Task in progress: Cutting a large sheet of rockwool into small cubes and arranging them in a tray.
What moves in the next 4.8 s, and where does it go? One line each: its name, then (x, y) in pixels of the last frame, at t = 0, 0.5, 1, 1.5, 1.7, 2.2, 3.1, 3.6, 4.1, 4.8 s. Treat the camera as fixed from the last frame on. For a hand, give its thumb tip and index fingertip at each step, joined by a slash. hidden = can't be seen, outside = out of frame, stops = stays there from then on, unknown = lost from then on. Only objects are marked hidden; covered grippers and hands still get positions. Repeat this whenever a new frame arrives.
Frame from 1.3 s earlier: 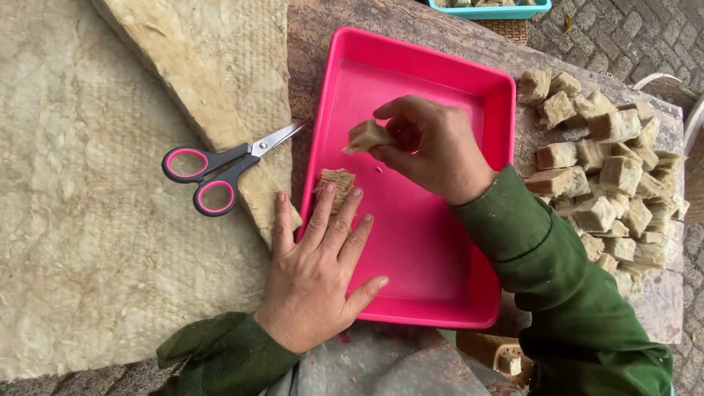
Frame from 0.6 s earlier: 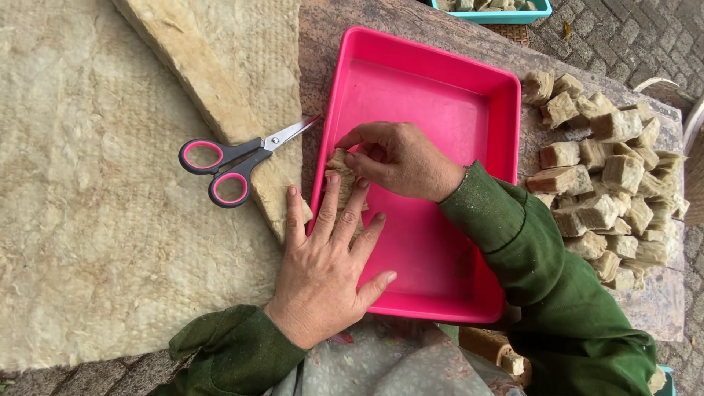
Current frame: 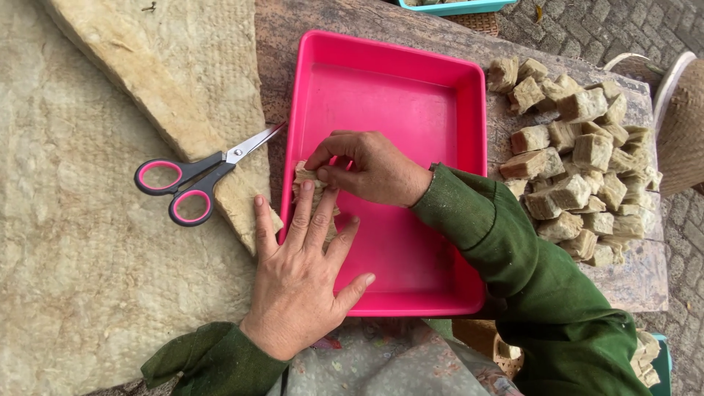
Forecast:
beige rockwool cube: (502, 74) (494, 82) (439, 83) (306, 147) (309, 153) (316, 150) stops
beige rockwool cube: (525, 95) (525, 95) (525, 95) (525, 95) (525, 95) (520, 103) (316, 113) (312, 138) (325, 126) (320, 130)
right hand: (324, 173)/(313, 165) (494, 79)/(508, 80) (447, 92)/(457, 80) (330, 154)/(317, 143) (331, 161)/(315, 150) (519, 92)/(528, 83) (330, 127)/(331, 109) (316, 143)/(314, 135) (330, 129)/(328, 113) (332, 142)/(329, 128)

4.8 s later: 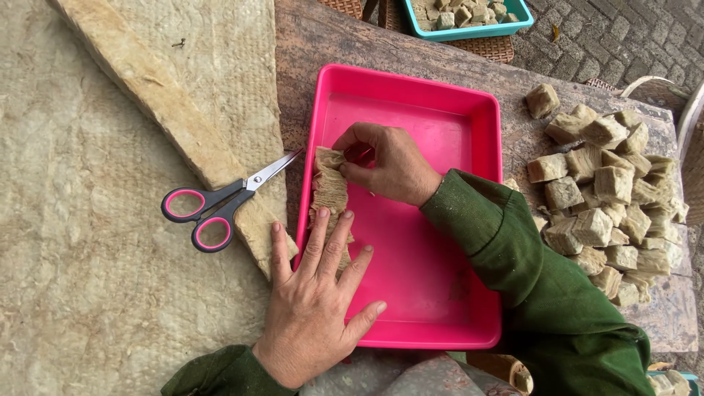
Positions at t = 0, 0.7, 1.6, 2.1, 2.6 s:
beige rockwool cube: (329, 161) (335, 167) (307, 151) stops
left hand: (385, 306)/(366, 247) (381, 303)/(366, 246) (313, 336)/(326, 314) (307, 331)/(294, 283) (294, 317)/(289, 286)
right hand: (342, 167)/(339, 153) (321, 181)/(323, 162) (339, 146)/(337, 110) (409, 144)/(410, 119) (485, 205)/(499, 177)

